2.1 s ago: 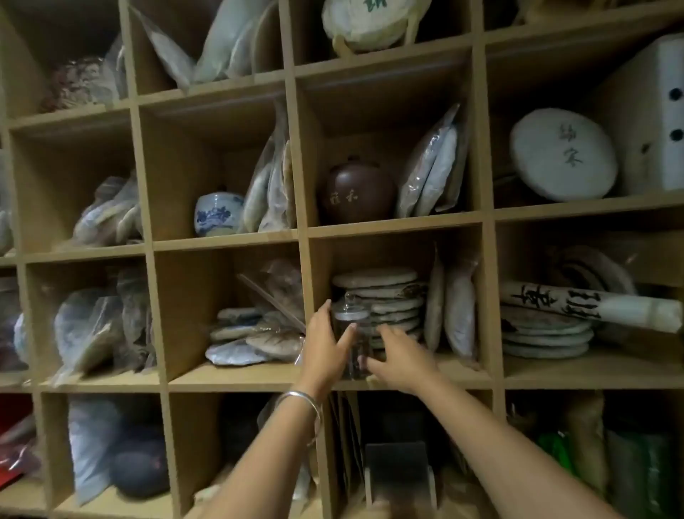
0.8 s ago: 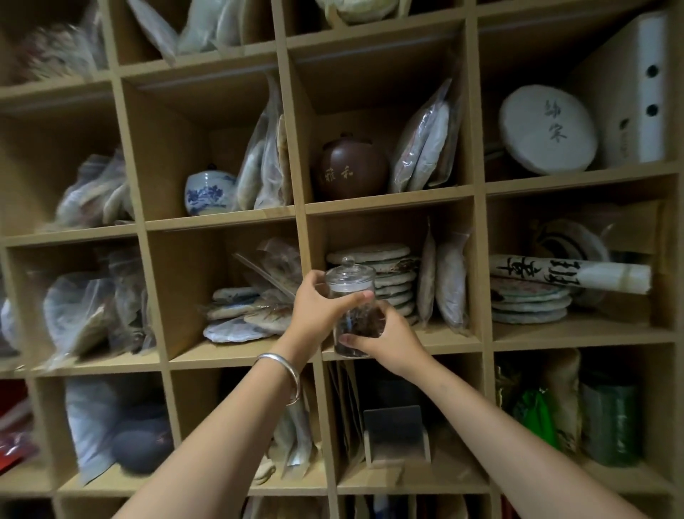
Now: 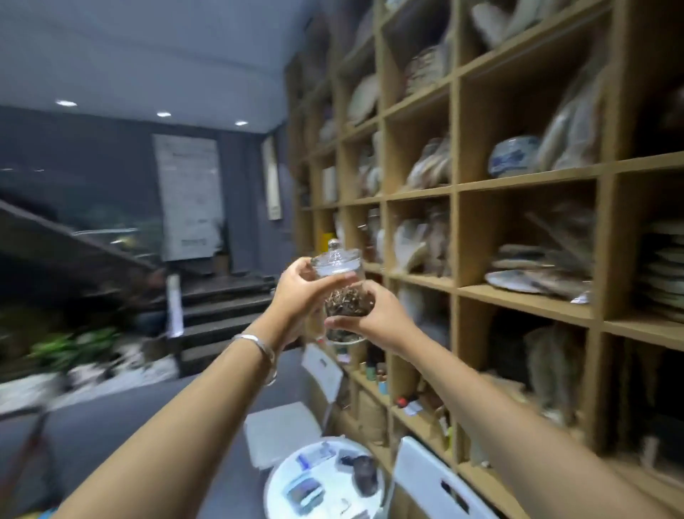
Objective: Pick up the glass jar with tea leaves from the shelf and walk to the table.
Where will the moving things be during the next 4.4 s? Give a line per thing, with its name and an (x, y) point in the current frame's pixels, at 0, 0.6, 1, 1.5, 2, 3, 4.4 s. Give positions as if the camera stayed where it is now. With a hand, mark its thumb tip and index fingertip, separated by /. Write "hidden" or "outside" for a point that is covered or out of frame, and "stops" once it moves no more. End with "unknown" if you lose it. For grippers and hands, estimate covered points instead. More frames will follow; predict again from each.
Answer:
clear glass jar: (341, 304) outside hidden hidden hidden hidden hidden
glass lid with knob: (336, 258) outside hidden hidden hidden hidden hidden
small bunch of dried tea leaves: (345, 307) outside hidden hidden hidden hidden hidden
left hand: (358, 278)/(340, 267) outside unknown

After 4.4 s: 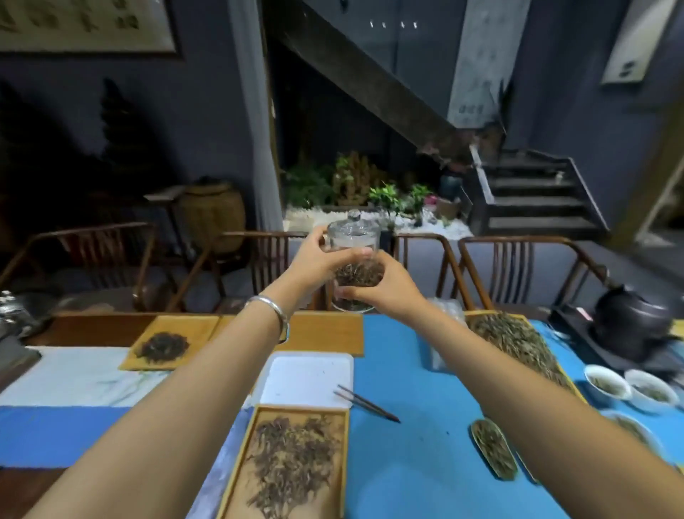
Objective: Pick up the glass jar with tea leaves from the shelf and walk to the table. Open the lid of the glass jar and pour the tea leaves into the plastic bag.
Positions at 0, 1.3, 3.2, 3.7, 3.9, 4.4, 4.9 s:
clear glass jar: (354, 272) (389, 418) (382, 446) (383, 447) (384, 447) (385, 448) (393, 446)
glass lid with knob: (354, 227) (397, 411) (391, 434) (391, 435) (392, 439) (400, 426) (412, 420)
small bunch of dried tea leaves: (358, 276) (382, 421) hidden hidden hidden (385, 449) (392, 447)
left hand: (371, 251)/(345, 228) (409, 431)/(394, 405) (395, 452)/(388, 420) unknown
right hand: (333, 286)/(355, 253) (391, 415)/(398, 390) (370, 437)/(388, 414) (372, 438)/(385, 414) (371, 441)/(387, 414) (380, 426)/(389, 409) (404, 413)/(398, 407)

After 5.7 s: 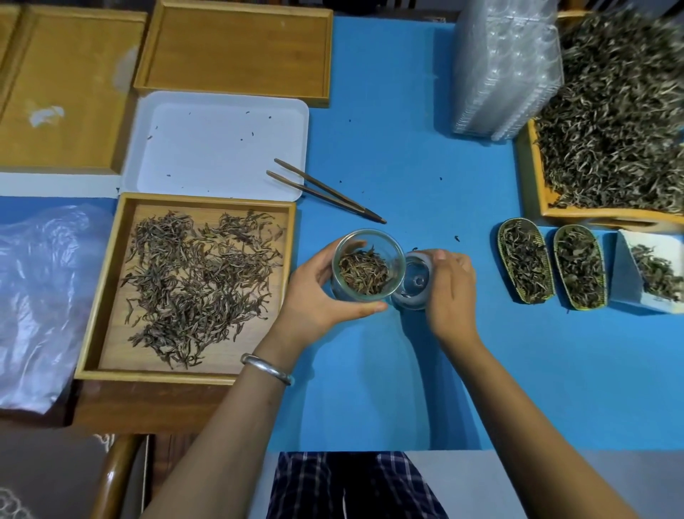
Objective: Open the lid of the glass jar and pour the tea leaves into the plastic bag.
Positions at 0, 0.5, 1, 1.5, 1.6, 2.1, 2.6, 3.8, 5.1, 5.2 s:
clear glass jar: (366, 269) (365, 270) (352, 270) (144, 271) (51, 279) outside outside (383, 335) (393, 401) (393, 401)
translucent plastic bag: (45, 300) (45, 300) (45, 300) (45, 300) (45, 300) (39, 275) (43, 279) (277, 266) (291, 249) (295, 251)
small bunch of dried tea leaves: (363, 272) (363, 272) (348, 276) (129, 275) (29, 286) outside outside (376, 339) hidden hidden
left hand: (379, 306)/(358, 247) (387, 304)/(364, 242) (368, 301)/(351, 243) (202, 319)/(161, 239) (139, 329)/(94, 262) (61, 292)/(18, 273) (31, 290)/(22, 290) (267, 283)/(250, 264) (300, 257)/(290, 235) (302, 260)/(292, 234)
right hand: (445, 253)/(415, 258) (367, 310)/(392, 243) (336, 297)/(360, 237) (139, 302)/(160, 211) (91, 299)/(123, 210) outside outside (352, 366)/(399, 303) (295, 256)/(293, 220) (299, 257)/(302, 226)

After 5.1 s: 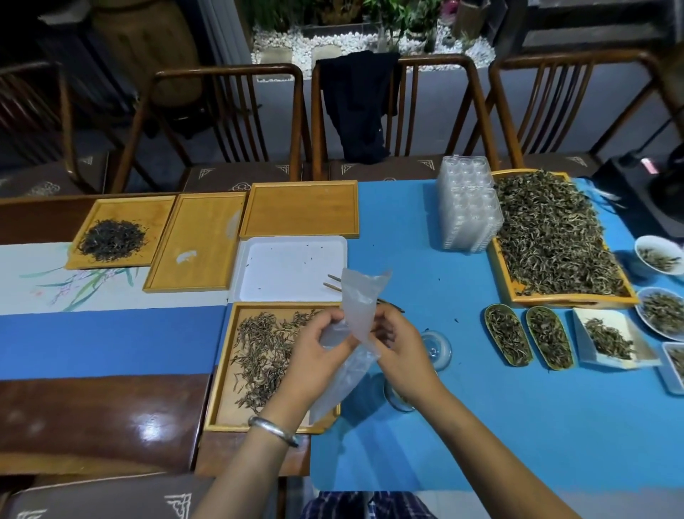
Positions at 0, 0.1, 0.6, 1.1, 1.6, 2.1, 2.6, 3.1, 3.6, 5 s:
translucent plastic bag: (353, 332) (355, 333) (363, 347) (380, 345) (388, 337) (375, 329) (374, 327) (373, 341) (364, 351) (348, 351)
left hand: (360, 336)/(354, 324) (361, 337)/(354, 324) (366, 349)/(359, 334) (377, 345)/(373, 339) (360, 349)/(348, 331) (364, 352)/(358, 330) (342, 357)/(336, 347) (333, 348)/(332, 343) (309, 348)/(314, 329) (296, 345)/(304, 339)
right hand: (358, 335)/(358, 317) (360, 335)/(361, 319) (409, 364)/(410, 346) (397, 350)/(396, 345) (433, 349)/(430, 331) (430, 330)/(430, 300) (404, 342)/(401, 338) (440, 345)/(420, 342) (394, 344)/(390, 346) (400, 424)/(416, 365)

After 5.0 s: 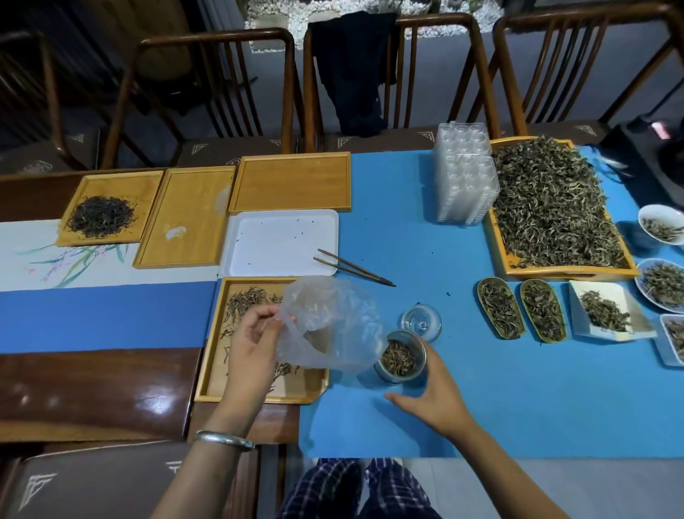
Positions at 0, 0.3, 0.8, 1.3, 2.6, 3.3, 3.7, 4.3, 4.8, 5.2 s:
clear glass jar: (399, 357) (396, 356) (403, 341) (353, 366) (345, 354) (335, 353) (337, 356) (339, 352) (343, 358) (329, 363)
translucent plastic bag: (331, 323) (326, 325) (332, 322) (322, 335) (330, 341) (327, 338) (327, 338) (322, 337) (331, 352) (325, 355)
small bunch of dried tea leaves: (398, 358) (396, 356) (411, 345) (378, 365) (365, 349) (355, 349) (340, 353) (337, 351) (344, 359) (330, 364)
left hand: (279, 317)/(286, 311) (276, 323)/(283, 316) (293, 301)/(299, 297) (295, 309)/(301, 306) (300, 307)/(307, 299) (301, 306)/(309, 303) (300, 305)/(307, 303) (303, 310)/(312, 309) (318, 328)/(326, 328) (313, 327)/(320, 328)
right hand: (385, 394)/(404, 338) (381, 380)/(397, 337) (393, 372)/(407, 311) (366, 380)/(379, 308) (377, 362)/(365, 302) (377, 364)/(366, 311) (376, 364)/(368, 309) (370, 362)/(366, 304) (375, 371)/(373, 326) (372, 375)/(371, 334)

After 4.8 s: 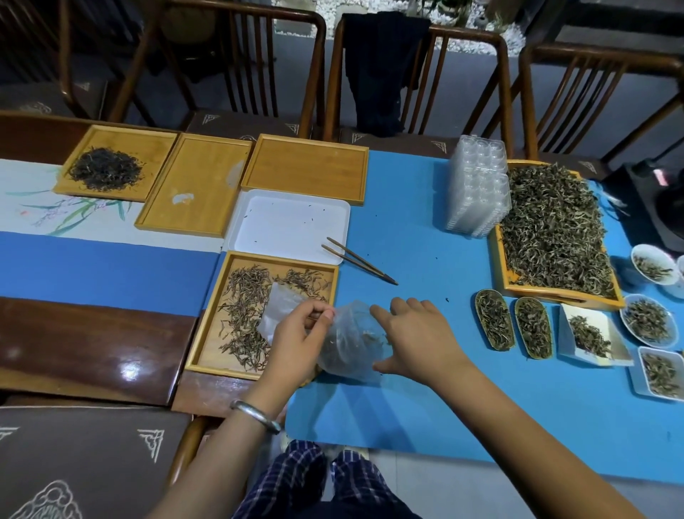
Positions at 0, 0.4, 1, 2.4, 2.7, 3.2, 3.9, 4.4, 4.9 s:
clear glass jar: (369, 338) (362, 344) (362, 340) (358, 341) (358, 342) (380, 348) (419, 360) (426, 367) (426, 367)
small bunch of dried tea leaves: (361, 341) (351, 347) (349, 343) (344, 343) (338, 345) (343, 339) (351, 344) stops
left hand: (327, 312)/(335, 313) (321, 310)/(328, 312) (313, 309)/(321, 311) (310, 312)/(318, 312) (311, 314)/(319, 315) (309, 316)/(318, 315) (311, 321)/(319, 320) (313, 321)/(320, 321) (302, 319)/(310, 319)
right hand: (376, 361)/(379, 318) (372, 365)/(375, 326) (366, 364)/(373, 320) (365, 362)/(374, 325) (367, 367)/(377, 330) (377, 382)/(383, 327) (405, 384)/(426, 341) (411, 397)/(438, 355) (365, 400)/(370, 377)

